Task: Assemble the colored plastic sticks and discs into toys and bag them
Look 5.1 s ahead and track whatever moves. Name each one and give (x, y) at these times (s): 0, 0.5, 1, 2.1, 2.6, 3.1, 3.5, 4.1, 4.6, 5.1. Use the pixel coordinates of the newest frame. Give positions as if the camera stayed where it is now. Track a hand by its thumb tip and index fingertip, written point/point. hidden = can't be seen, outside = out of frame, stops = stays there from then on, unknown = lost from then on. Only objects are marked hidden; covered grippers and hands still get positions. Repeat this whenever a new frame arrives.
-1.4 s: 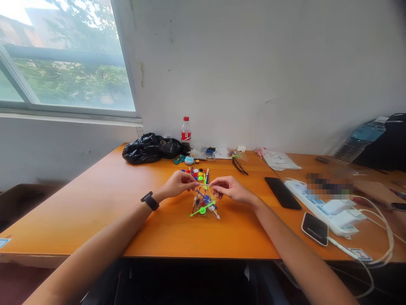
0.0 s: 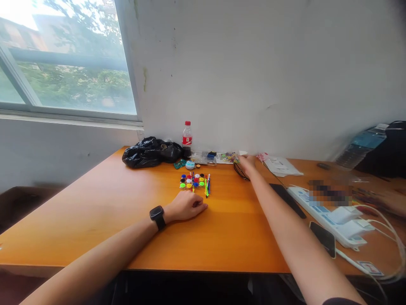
blue plastic disc: (196, 185) (196, 185) (196, 185) (196, 185) (196, 185) (196, 185) (196, 185) hidden hidden (209, 204)
left hand: (206, 205)/(194, 210) (207, 206)/(194, 210) (206, 207)/(196, 212) (188, 181)/(189, 173) (189, 181)/(190, 174) (190, 181)/(191, 174) (191, 182)/(193, 175) (203, 197)/(206, 188) (202, 198)/(205, 193) (209, 211)/(211, 215)
right hand: (238, 156)/(240, 157) (220, 177)/(219, 176) (220, 180)/(217, 181) (201, 196)/(201, 176) (203, 196)/(204, 174) (205, 199)/(208, 174) (206, 198)/(207, 176) (211, 187)/(211, 182) stops

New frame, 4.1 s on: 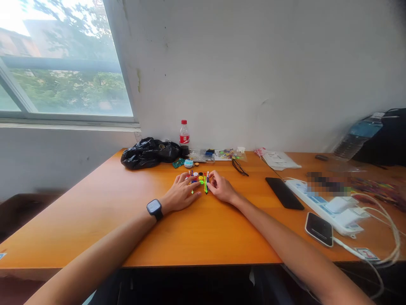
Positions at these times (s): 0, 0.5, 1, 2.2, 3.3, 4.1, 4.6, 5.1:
blue plastic disc: hidden hidden (206, 200) hidden (201, 191) (195, 183) (196, 184) (198, 185)
blue plastic stick: hidden hidden hidden (215, 176) (213, 172) (200, 183) (200, 185) (201, 187)
left hand: (201, 194)/(203, 184) (200, 194)/(203, 189) (206, 206)/(209, 210) (208, 207)/(211, 207) (203, 193)/(206, 190) (200, 187)/(202, 180) (200, 187)/(202, 183) (200, 188)/(201, 185)
right hand: (208, 184)/(208, 179) (207, 185)/(207, 180) (209, 187)/(206, 180) (220, 180)/(215, 178) (217, 174)/(216, 175) (203, 189)/(200, 186) stops

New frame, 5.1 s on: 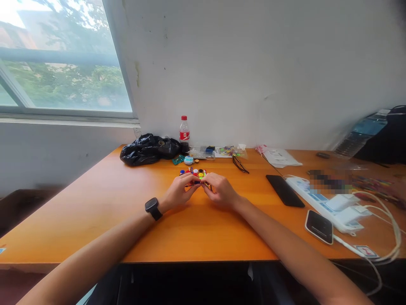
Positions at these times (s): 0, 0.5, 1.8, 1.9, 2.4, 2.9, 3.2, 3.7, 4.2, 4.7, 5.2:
blue plastic disc: (198, 182) (200, 183) (199, 181) (198, 181) (202, 199) (199, 202) (200, 207) stops
blue plastic stick: (201, 184) (199, 191) (200, 187) (201, 186) (208, 206) stops
blue plastic stick: hidden hidden hidden hidden (196, 193) (193, 202) stops
black plastic stick: (210, 184) (210, 184) (210, 184) (210, 184) (210, 184) (210, 184) (210, 184) (210, 184) (211, 181) (214, 171) (211, 171)
left hand: (200, 185)/(201, 182) (200, 182)/(201, 179) (199, 181)/(199, 178) (198, 180)/(198, 178) (203, 202)/(205, 198) (207, 207)/(200, 204) (207, 204)/(200, 208) (194, 182)/(188, 189) (197, 187)/(188, 194) stops
right hand: (203, 185)/(200, 186) (207, 180)/(199, 179) (209, 171)/(207, 180) (205, 176)/(204, 181) (207, 174)/(205, 185) (212, 169)/(213, 179) (212, 177)/(213, 179) (211, 180)/(212, 182) (212, 181)/(213, 182) (215, 174)/(215, 175) (213, 175)/(212, 176)

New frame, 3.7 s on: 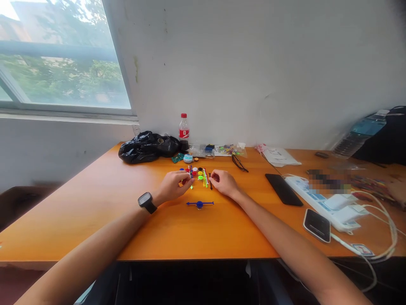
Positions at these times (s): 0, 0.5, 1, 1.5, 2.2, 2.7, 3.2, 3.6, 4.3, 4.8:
black plastic stick: (211, 182) (212, 179) (214, 169) (212, 169) (212, 168) hidden hidden hidden hidden hidden
left hand: (193, 179)/(187, 187) (196, 185)/(187, 192) (197, 186)/(187, 192) (197, 187)/(187, 193) (198, 187)/(187, 193) (198, 187)/(187, 193) (197, 186)/(190, 192) (200, 185)/(202, 176) (198, 186)/(200, 181) (198, 187)/(200, 181)
right hand: (210, 178)/(212, 180) (212, 179)/(213, 180) (215, 172)/(215, 173) (213, 173)/(212, 174) (214, 174)/(212, 173) (208, 177)/(204, 174) (202, 184)/(200, 184) (200, 179)/(201, 178) (210, 177)/(209, 179) (207, 177)/(205, 180)

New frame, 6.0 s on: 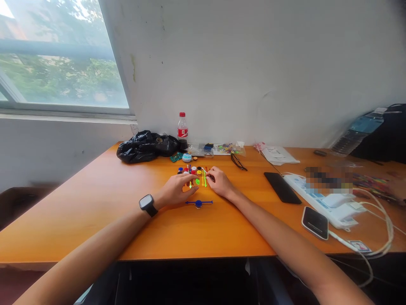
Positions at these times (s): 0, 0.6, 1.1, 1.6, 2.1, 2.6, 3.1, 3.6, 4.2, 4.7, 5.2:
right hand: (207, 176)/(205, 180) (208, 176)/(207, 181) (211, 177)/(209, 178) (213, 178)/(210, 177) (211, 175)/(210, 176) (209, 175)/(206, 174) (209, 178)/(205, 176) (214, 178)/(208, 178) (215, 175)/(212, 176) (215, 175)/(212, 176) (211, 176)/(206, 176)

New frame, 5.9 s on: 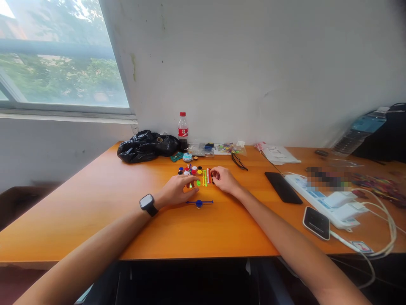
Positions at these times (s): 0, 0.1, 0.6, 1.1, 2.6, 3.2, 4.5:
green plastic disc: (198, 183) (198, 183) (198, 183) (198, 181) (193, 173) (190, 174) hidden
green plastic stick: (206, 178) (206, 178) (206, 178) (206, 178) (211, 163) (197, 174) hidden
left hand: (197, 188)/(199, 182) (197, 188)/(200, 182) (197, 188)/(199, 182) (196, 186)/(200, 180) (197, 179)/(196, 176) (197, 178)/(197, 172) (196, 181)/(202, 176)
right hand: (214, 178)/(209, 175) (214, 178)/(209, 176) (212, 175)/(208, 176) (207, 178)/(204, 180) (214, 166)/(215, 165) (201, 176)/(196, 174) (200, 180)/(197, 180)

